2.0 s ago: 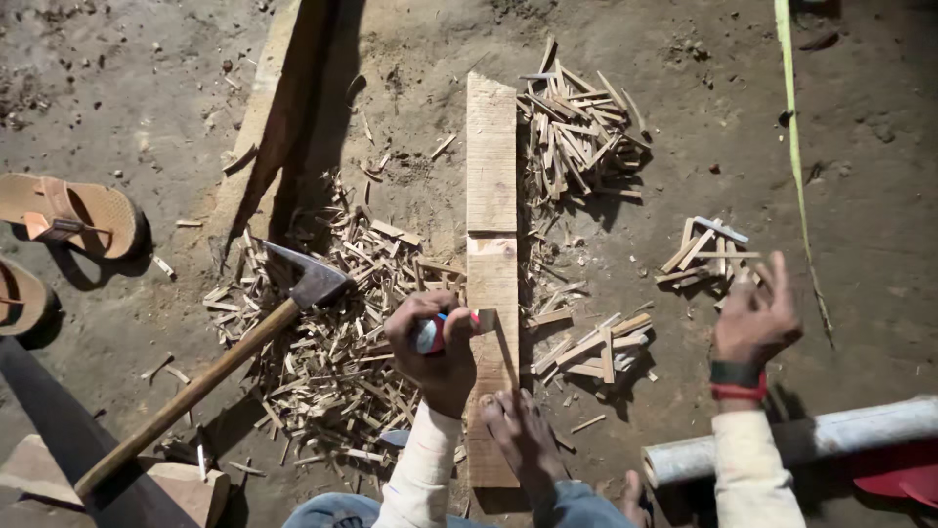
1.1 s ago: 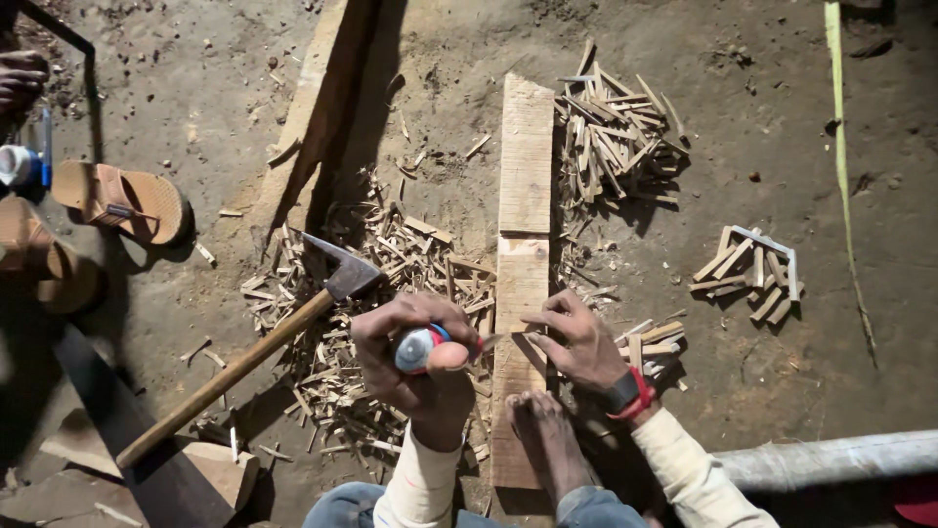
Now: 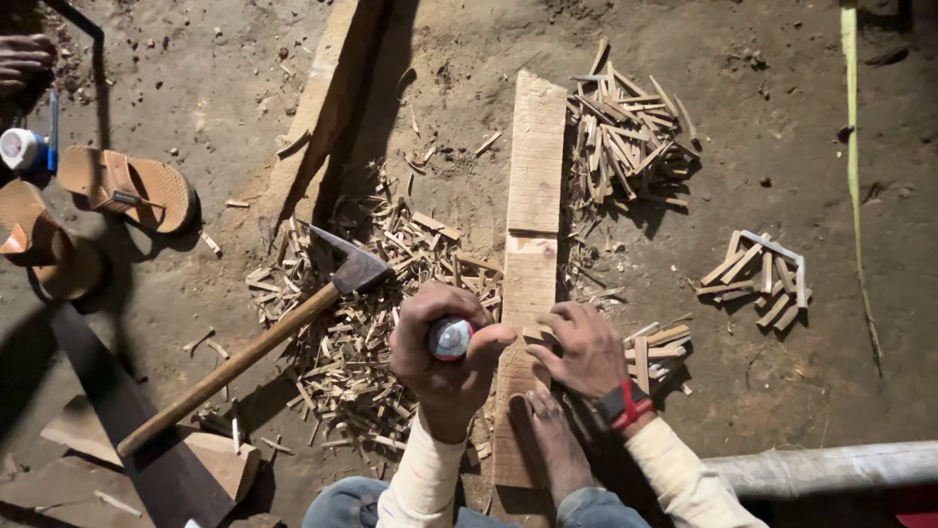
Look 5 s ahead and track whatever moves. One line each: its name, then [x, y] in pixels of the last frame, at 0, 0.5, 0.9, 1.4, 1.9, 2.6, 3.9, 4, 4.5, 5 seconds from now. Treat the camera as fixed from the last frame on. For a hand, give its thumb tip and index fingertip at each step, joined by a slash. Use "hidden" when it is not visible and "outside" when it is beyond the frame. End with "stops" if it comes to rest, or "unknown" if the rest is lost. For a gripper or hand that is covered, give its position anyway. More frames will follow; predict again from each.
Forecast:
chisel with red and blue handle: [451, 339] [456, 335] [521, 327] [526, 333] [537, 347] [546, 344] [503, 348] [498, 351] [447, 327] [481, 331]
left hand: [513, 327]/[466, 309] [494, 299]/[484, 302] [564, 301]/[558, 305] [577, 304]/[566, 307] [585, 320]/[570, 324] [595, 321]/[584, 331] [538, 322]/[529, 327] [533, 334]/[521, 329] [460, 301]/[449, 302] [535, 330]/[501, 298]
right hand: [535, 350]/[543, 324] [530, 338]/[530, 317] [529, 334]/[532, 317] [535, 335]/[535, 320] [556, 323]/[525, 315] [548, 338]/[531, 321] [522, 337]/[519, 314] [518, 340]/[517, 316] [531, 328]/[527, 309] [541, 324]/[543, 305]

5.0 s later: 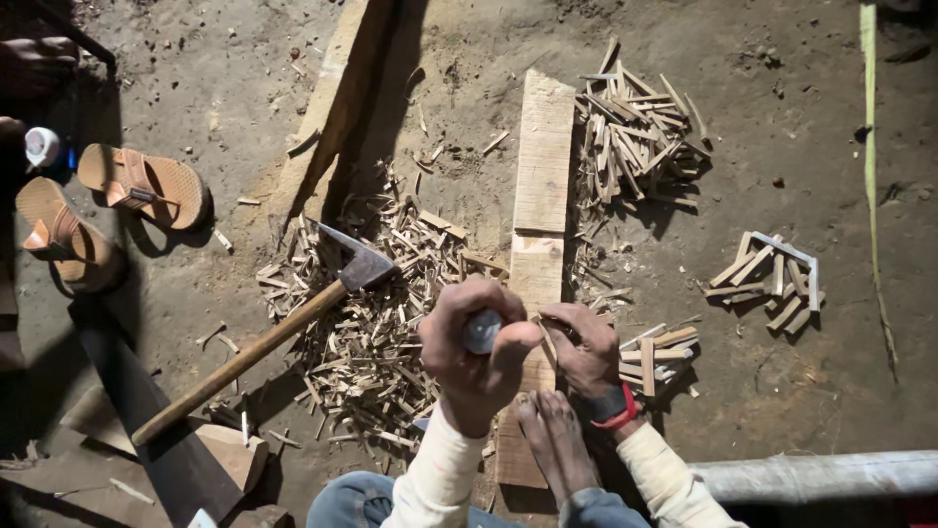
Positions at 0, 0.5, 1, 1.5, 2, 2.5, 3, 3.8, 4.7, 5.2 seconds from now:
chisel with red and blue handle: [484, 330] [514, 305] [525, 306] [572, 314] [491, 345] [492, 338] [456, 338] [537, 318] [547, 326] [549, 353]
small wooden stick: [547, 340] hidden hidden hidden [700, 279] hidden hidden hidden hidden hidden
pale wooden stick: hidden hidden hidden hidden [639, 336] [606, 299] [587, 312] hidden hidden hidden
left hand: [538, 330]/[505, 297] [573, 289]/[539, 267] [588, 290]/[559, 273] [636, 305]/[602, 288] [529, 324]/[517, 318] [535, 326]/[508, 318] [500, 323]/[451, 302] [587, 352]/[564, 288] [613, 357]/[575, 299] [610, 393]/[577, 326]
right hand: [547, 323]/[549, 305] [544, 335]/[546, 313] [545, 340]/[549, 321] [552, 335]/[560, 319] [716, 277]/[724, 264] [574, 326]/[576, 312] [577, 326]/[577, 289] [536, 334]/[544, 311] [540, 345]/[547, 321] [544, 351]/[547, 328]

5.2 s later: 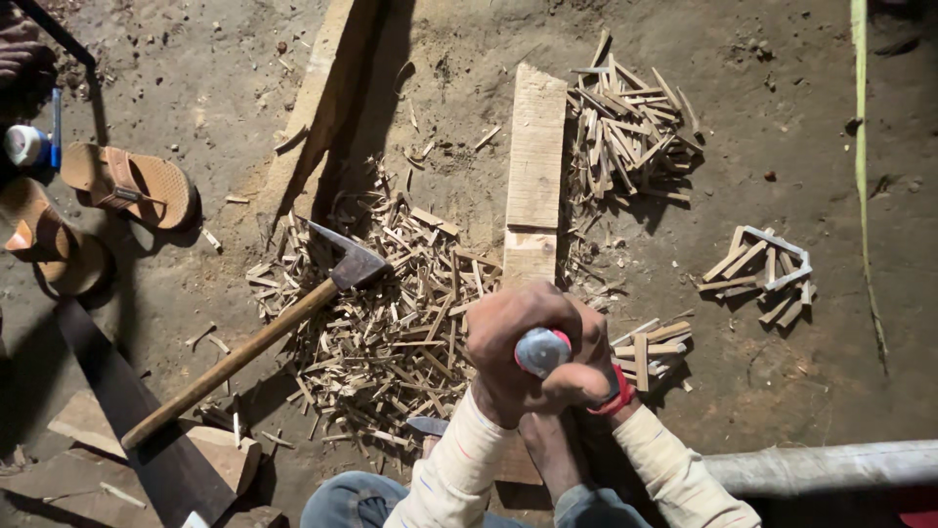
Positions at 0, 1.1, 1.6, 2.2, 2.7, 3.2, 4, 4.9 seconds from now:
chisel with red and blue handle: [542, 351] [544, 358] [528, 353] [501, 330] [469, 349] [466, 342] [483, 336] [533, 330]
short wooden stick: hidden hidden hidden hidden [588, 313] [574, 326] [536, 313] hidden
left hand: [603, 390]/[570, 323] [605, 358]/[575, 329] [598, 333]/[570, 317] [536, 329]/[516, 305] [478, 359]/[456, 333] [481, 337]/[452, 319] [555, 345]/[501, 292] [612, 340]/[562, 305]
right hand: [538, 348]/[541, 324] [530, 354]/[536, 328] [517, 359]/[522, 335] [519, 341]/[527, 321] [706, 287]/[728, 262] [575, 329]/[573, 315] [531, 324]/[533, 297] [531, 353]/[539, 325]

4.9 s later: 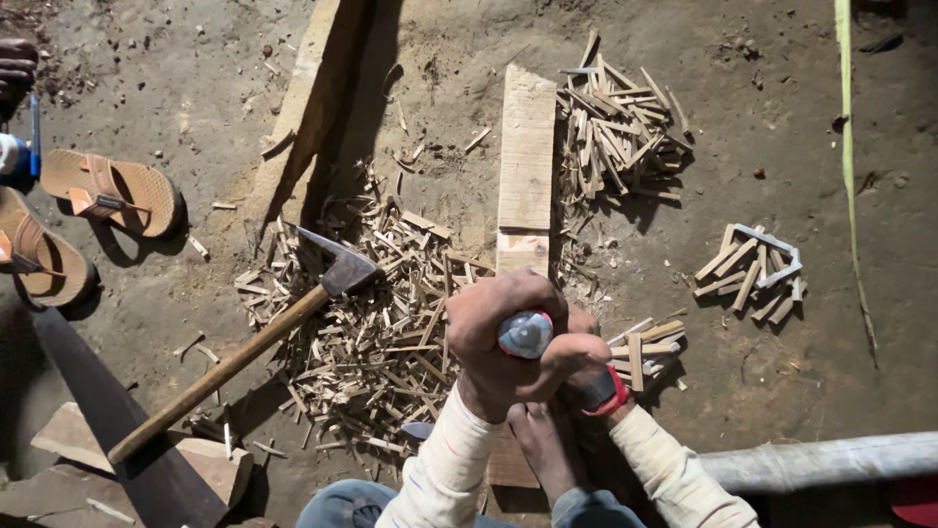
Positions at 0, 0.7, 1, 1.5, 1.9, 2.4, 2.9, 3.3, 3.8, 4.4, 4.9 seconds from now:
chisel with red and blue handle: [526, 333] [555, 368] [570, 378] [557, 325] [524, 310] [411, 306] [477, 300] [453, 307] [416, 355] [508, 339] [517, 341]
flat wooden stick: hidden hidden hidden hidden [634, 360] [634, 360] [634, 360] [610, 363] [609, 329] hidden hidden
left hand: [606, 342]/[555, 307] [636, 372]/[580, 334] [655, 368]/[593, 328] [650, 344]/[585, 311] [581, 316]/[546, 288] [427, 266]/[400, 279] [515, 274]/[477, 277] [472, 288]/[441, 288] [434, 333]/[397, 331] [586, 344]/[536, 295] [604, 341]/[550, 317]
right hand: [526, 354]/[533, 326] [535, 347]/[542, 326] [543, 344]/[551, 326] [547, 326]/[554, 312] [525, 325]/[532, 312] [589, 296]/[592, 263] [649, 348]/[651, 318] [646, 399]/[612, 363] [587, 348]/[587, 320] [522, 343]/[529, 315] [521, 343]/[526, 322]

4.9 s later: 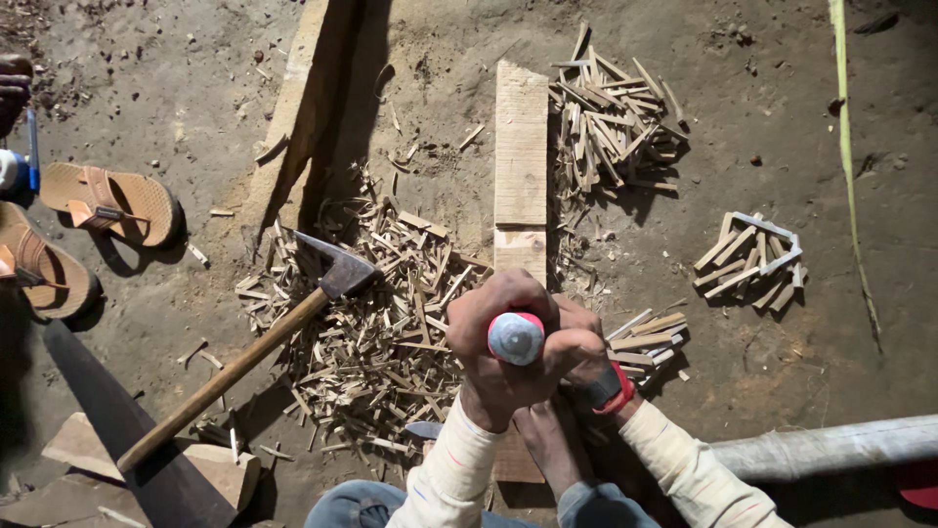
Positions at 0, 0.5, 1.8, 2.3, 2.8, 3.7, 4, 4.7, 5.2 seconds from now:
chisel with red and blue handle: [516, 337] [524, 342] [441, 322] [466, 319] [431, 351] [445, 348] [484, 356] [526, 351] [523, 348]
thin wooden stick: hidden hidden hidden hidden [579, 350] [547, 332] hidden hidden hidden
left hand: [602, 334]/[548, 312] [612, 354]/[556, 324] [471, 296]/[443, 291] [484, 297]/[458, 297] [456, 310]/[426, 315] [504, 326]/[451, 310] [558, 379]/[505, 315] [610, 370]/[554, 321] [608, 364]/[551, 316]
right hand: [523, 339]/[527, 318] [532, 347]/[536, 333] [605, 293]/[595, 272] [700, 289]/[722, 272] [582, 354]/[575, 332] [540, 341]/[542, 315] [539, 337]/[541, 312] [533, 350]/[536, 319] [530, 352]/[532, 320]

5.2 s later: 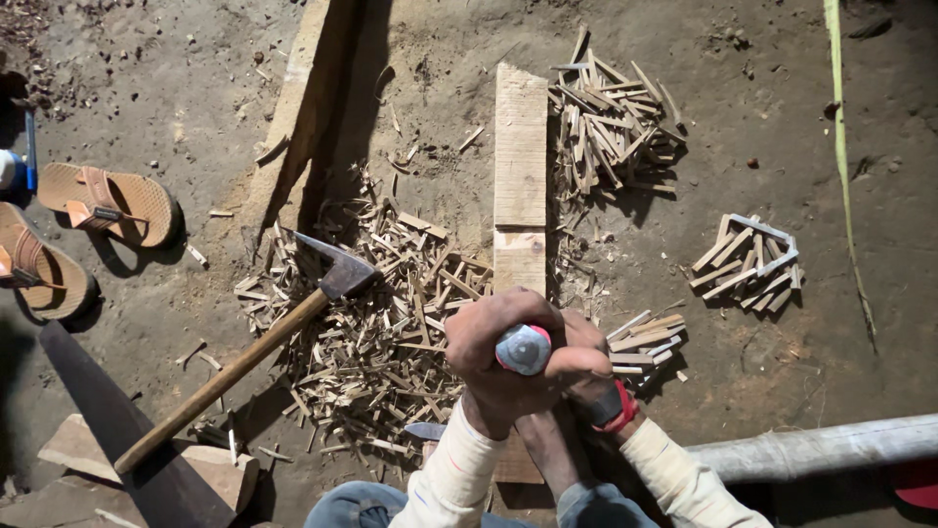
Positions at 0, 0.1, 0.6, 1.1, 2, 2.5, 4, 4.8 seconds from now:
chisel with red and blue handle: [523, 349] [520, 347] [545, 386] [549, 369] [570, 360] [550, 404] [503, 385] [488, 363]
left hand: [608, 364]/[551, 317] [605, 364]/[549, 317] [623, 417]/[574, 359] [637, 387]/[580, 342] [632, 364]/[581, 345] [596, 394]/[562, 380] [537, 358]/[531, 355] [515, 330]/[508, 333]
right hand: [528, 353]/[531, 322] [528, 353]/[530, 322] [532, 363]/[534, 329] [530, 363]/[534, 329] [529, 359]/[534, 325] [517, 356]/[520, 321] [504, 327]/[513, 293] [502, 328]/[502, 313]

